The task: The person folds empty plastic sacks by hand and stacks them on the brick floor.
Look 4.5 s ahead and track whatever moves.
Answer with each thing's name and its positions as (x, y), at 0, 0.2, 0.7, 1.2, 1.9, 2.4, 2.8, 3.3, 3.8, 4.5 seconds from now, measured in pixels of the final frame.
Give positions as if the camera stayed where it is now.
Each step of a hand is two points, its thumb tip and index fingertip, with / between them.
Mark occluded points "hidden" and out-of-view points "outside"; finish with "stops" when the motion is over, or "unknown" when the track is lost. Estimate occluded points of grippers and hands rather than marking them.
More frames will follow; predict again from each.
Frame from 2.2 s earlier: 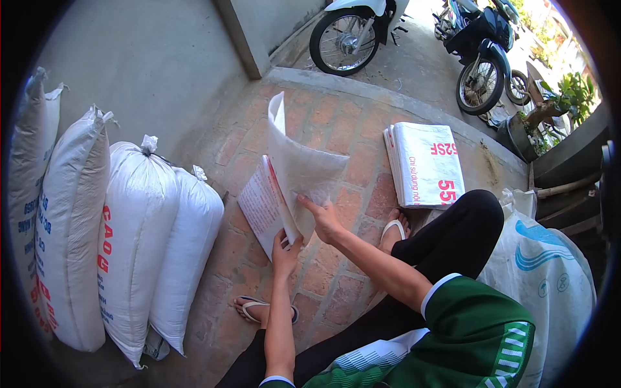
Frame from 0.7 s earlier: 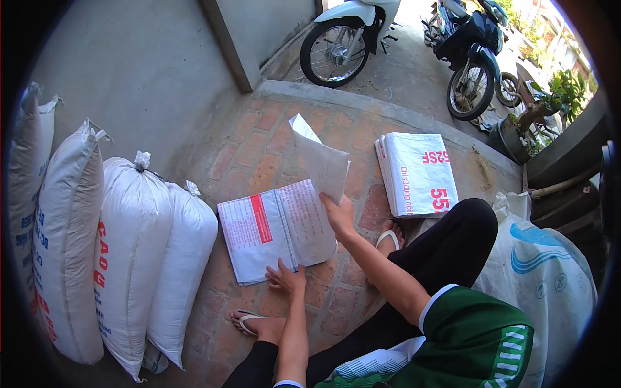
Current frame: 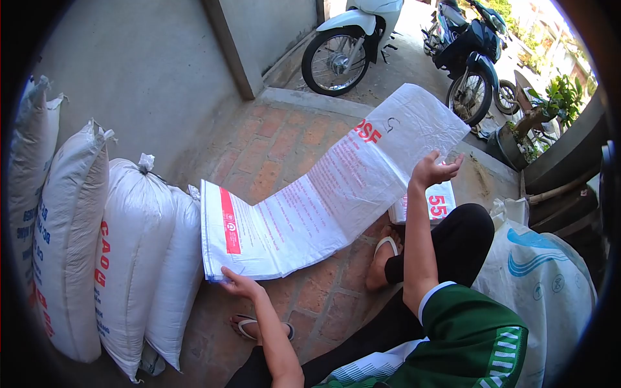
white woven sack with red text and red stripe: (325, 202) (326, 205) (327, 201) (344, 191) stops
left hand: (222, 269)/(219, 265) (229, 275)/(226, 275) (253, 265)/(244, 259) (298, 258)/(286, 250) (293, 269)/(283, 267) (301, 269)/(288, 263) (300, 270)/(289, 264) (293, 267)/(284, 266) (302, 250)/(287, 237) (275, 224)/(261, 213)
right hand: (436, 149)/(455, 151) (378, 159)/(380, 149) (299, 236)/(296, 235) (308, 228)/(314, 215) (315, 231)/(322, 217) (330, 227)/(333, 212) (336, 230)/(336, 217) (335, 239)/(335, 226) (325, 248)/(327, 229) unknown

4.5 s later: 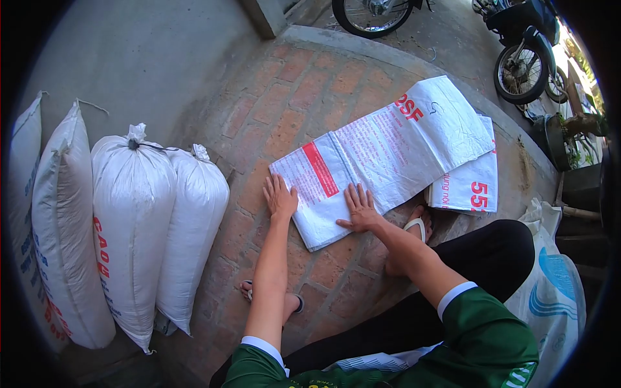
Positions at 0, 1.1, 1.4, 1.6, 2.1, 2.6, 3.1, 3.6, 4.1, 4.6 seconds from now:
white woven sack with red text and red stripe: (374, 158) (375, 164) (375, 165) (372, 165) (372, 166) (373, 166) (369, 168) (346, 177) (342, 186) (341, 186)
left hand: (293, 188)/(277, 174) (311, 224)/(295, 211) (318, 243)/(301, 230) (322, 252)/(305, 239) (313, 249)/(301, 242) (307, 238)/(301, 236) (310, 236)/(312, 235) (327, 239)/(324, 230) (337, 237)/(339, 228) (336, 236)/(338, 228)

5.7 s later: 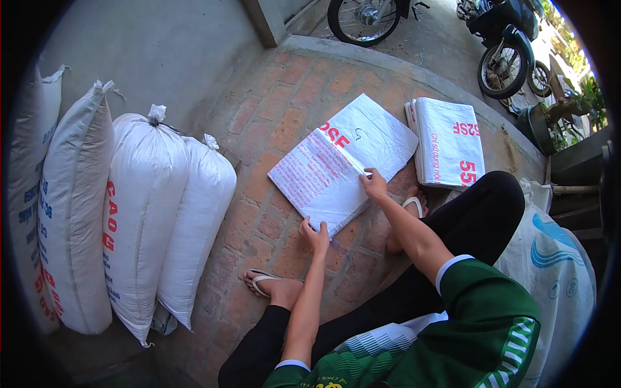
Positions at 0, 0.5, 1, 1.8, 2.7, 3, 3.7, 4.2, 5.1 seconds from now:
white woven sack with red text and red stripe: (342, 163) (337, 175) (335, 186) (330, 182) (330, 180) (329, 181) (329, 187) (332, 192) (334, 193)
left hand: (323, 222)/(308, 216) (309, 235)/(308, 235) (288, 212)/(277, 205) (293, 188)/(281, 172) (311, 185)/(299, 168) (294, 211)/(278, 197) (285, 235)/(274, 235) (283, 236)/(284, 235) (338, 208)/(334, 189)
right hand: (360, 176)/(364, 171) (354, 190)/(355, 188) (348, 205)/(349, 206) (324, 187)/(324, 190) (331, 203)/(327, 184) (329, 205)/(325, 185) (342, 216)/(337, 197) (341, 216)/(337, 197) (352, 160)/(331, 181)

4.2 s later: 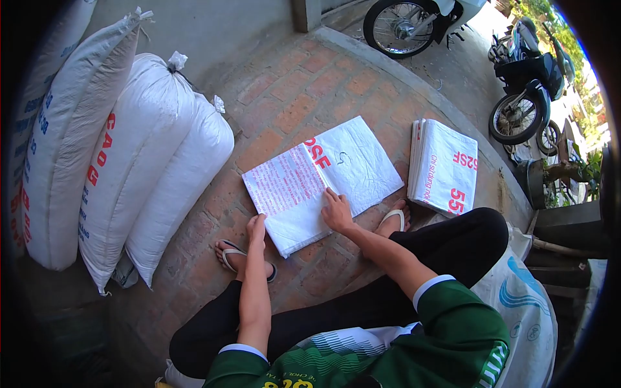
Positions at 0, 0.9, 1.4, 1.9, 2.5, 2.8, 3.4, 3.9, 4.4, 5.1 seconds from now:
white woven sack with red text and red stripe: (322, 184) (326, 185) (330, 194) (324, 193) (323, 193) (323, 194) (317, 195) (250, 189) (186, 273) (198, 279)
left hand: (264, 214)/(265, 214) (330, 197)/(330, 178) (312, 331)/(334, 327) (289, 341)/(309, 330) (302, 218)/(288, 208) (297, 213)/(285, 207) (292, 209)/(287, 208) (219, 205)/(215, 197) (176, 305)/(172, 297) (220, 288)/(217, 284)
right hand: (326, 209)/(326, 190) (352, 157)/(326, 173) (349, 178)/(352, 172) (345, 179)/(356, 168) (352, 189)/(358, 181) (351, 189)/(357, 181) (346, 191)/(351, 184) (325, 194)/(327, 187) (333, 185)/(334, 180) (404, 181)/(396, 194)

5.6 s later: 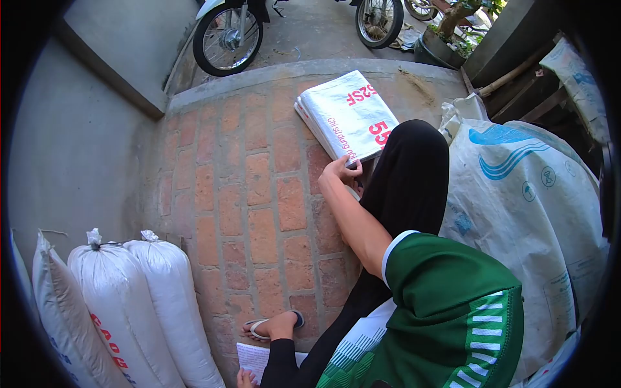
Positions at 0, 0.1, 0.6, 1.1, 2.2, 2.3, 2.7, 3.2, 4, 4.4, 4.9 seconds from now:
white woven sack with red 552SF print: (349, 114) (352, 114) (352, 108) (346, 116) (306, 119) (274, 131) (253, 208) (251, 210) (259, 208) (280, 202) (283, 196)
left hand: (247, 359)/(243, 358) (234, 359)/(231, 356) (231, 317)/(220, 304) (260, 313)/(251, 298) (244, 284)/(234, 268) (240, 263)/(229, 247) (265, 253)/(249, 252) (249, 259)/(245, 258) (262, 246)/(254, 234) (286, 263)/(271, 254) (267, 251)/(264, 249)
right hand: (349, 157)/(359, 164) (349, 156)/(359, 162) (344, 142)/(348, 145) (341, 143)/(352, 166) (293, 168)/(296, 147) (286, 187)/(276, 168) (286, 238)/(266, 228) (282, 244)/(259, 228) (275, 241)/(272, 226) (315, 195)/(309, 203) (325, 184)/(331, 180)

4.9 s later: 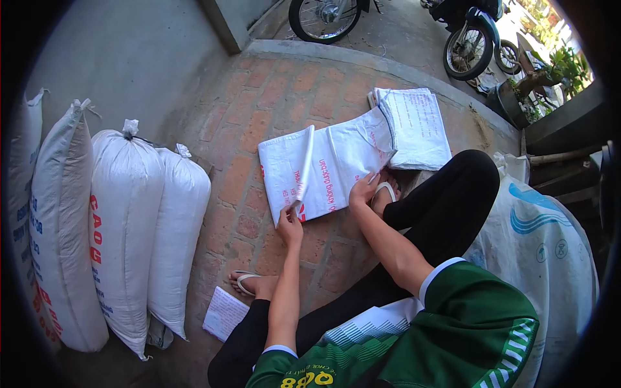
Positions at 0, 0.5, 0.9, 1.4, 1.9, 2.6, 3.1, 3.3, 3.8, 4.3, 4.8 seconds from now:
white woven sack with red 552SF print: (330, 167) (314, 170) (312, 170) (315, 159) stops
left hand: (293, 210)/(291, 207) (283, 218)/(260, 211) (291, 222)/(286, 215) (258, 214)/(257, 214) (310, 218)/(304, 208) (276, 233)/(267, 226) (286, 232)/(271, 223) (288, 232)/(270, 223) (288, 232)/(271, 223) (275, 235)/(272, 224) (277, 235)/(274, 224)
right hand: (372, 173)/(378, 172) (384, 147)/(389, 145) (383, 149)/(388, 146) (393, 119)/(406, 113) (306, 198)/(310, 190) (320, 191)/(321, 180) (324, 189)/(325, 180) (325, 188)/(326, 180) (327, 190)/(323, 181) (290, 231)/(295, 198) (292, 227)/(300, 196)

